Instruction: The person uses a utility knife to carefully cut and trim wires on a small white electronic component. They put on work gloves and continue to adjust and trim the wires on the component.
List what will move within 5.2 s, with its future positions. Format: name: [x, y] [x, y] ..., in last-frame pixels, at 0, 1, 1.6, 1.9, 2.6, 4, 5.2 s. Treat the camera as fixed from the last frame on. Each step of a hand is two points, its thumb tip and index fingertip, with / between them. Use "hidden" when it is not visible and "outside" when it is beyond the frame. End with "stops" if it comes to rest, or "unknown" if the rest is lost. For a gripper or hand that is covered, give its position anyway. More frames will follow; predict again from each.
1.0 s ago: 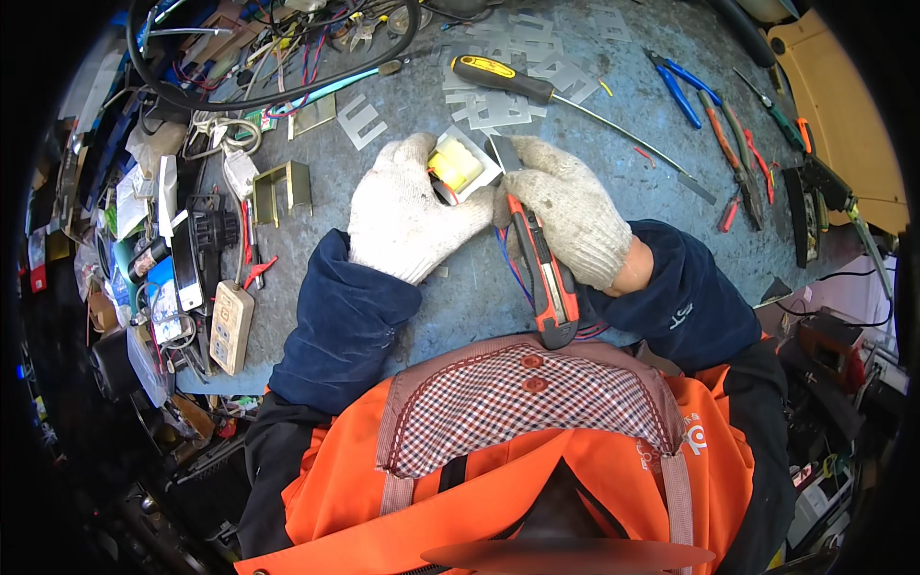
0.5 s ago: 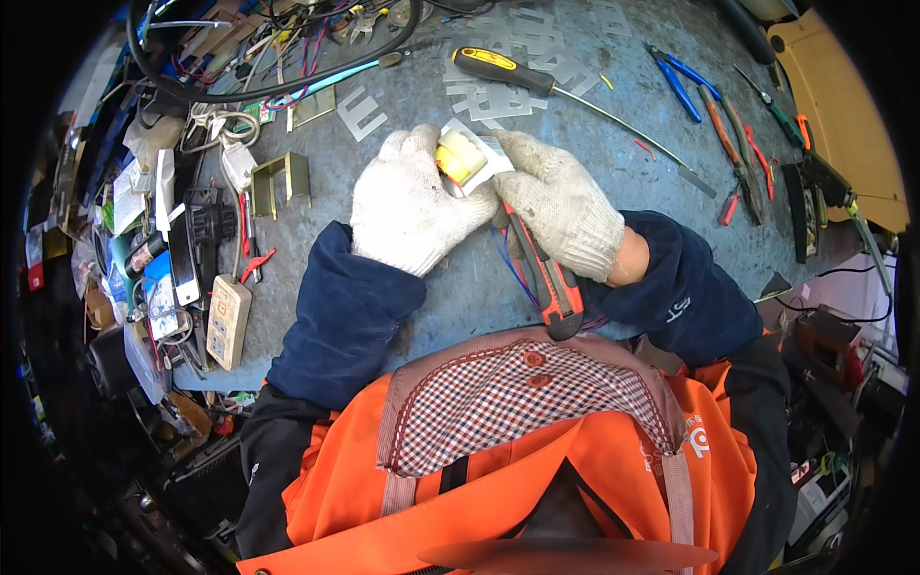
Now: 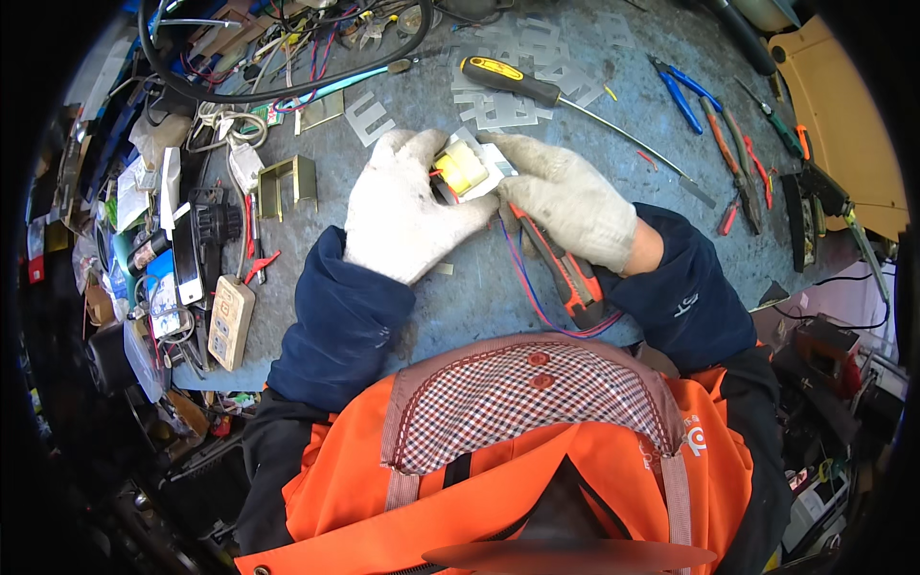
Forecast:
small white transformer with yellow coil and wires: [464, 167] [469, 177] [471, 188] [472, 200] [470, 187] [463, 182] [464, 180]
orange and black utility knife: [556, 259] [564, 196] hidden hidden hidden [557, 133] [557, 133]
thin flat metal strip: hidden hidden hidden hidden [472, 156] hidden [542, 102]
left hand: [480, 201]/[435, 135] [466, 208]/[463, 133] [442, 197]/[429, 148] [436, 212]/[439, 168] [435, 175]/[437, 144] [431, 171]/[428, 147] [462, 227]/[437, 152]
right hand: [508, 186]/[482, 148] [518, 128]/[544, 52] [499, 177]/[496, 149] [495, 168]/[498, 159] [498, 176]/[498, 140] [497, 212]/[479, 125] [489, 207]/[477, 129]

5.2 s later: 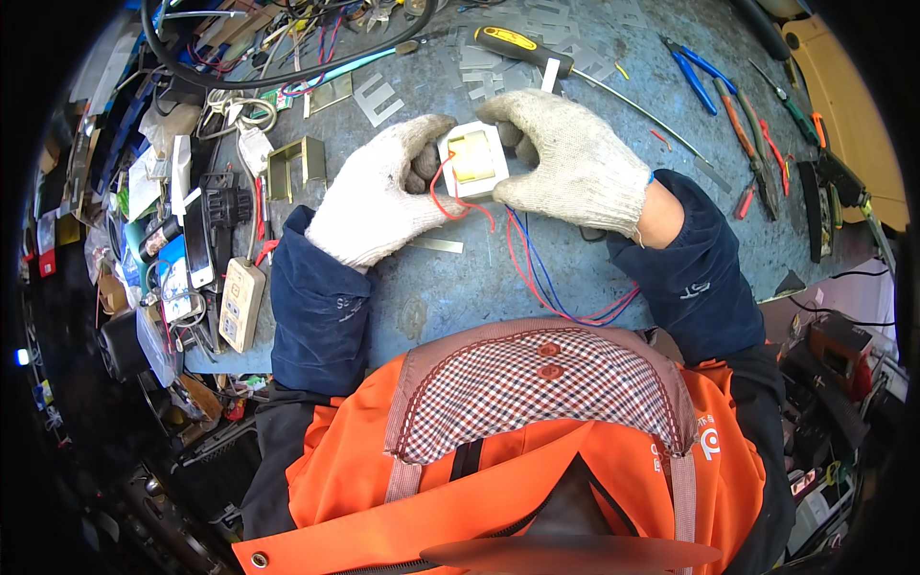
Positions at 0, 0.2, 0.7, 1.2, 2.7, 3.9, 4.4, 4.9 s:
small white transformer with yellow coil and wires: [473, 158] [474, 160] [478, 165] [476, 165] [487, 149] [483, 148] [481, 150] [441, 160]
orange and black utility knife: [567, 110] [567, 110] [567, 110] hidden [598, 221] [583, 235] [572, 246] hidden
left hand: [471, 206]/[446, 131] [459, 179]/[443, 132] [440, 149]/[439, 132] [457, 173]/[445, 134] [509, 191]/[440, 136] [508, 190]/[438, 138] [510, 191]/[439, 141] [453, 193]/[410, 135]
right hand: [498, 185]/[485, 107] [497, 186]/[488, 110] [514, 179]/[499, 116] [489, 187]/[493, 120] [573, 172]/[551, 146] [548, 180]/[559, 163] [542, 187]/[552, 180] [508, 205]/[519, 197]

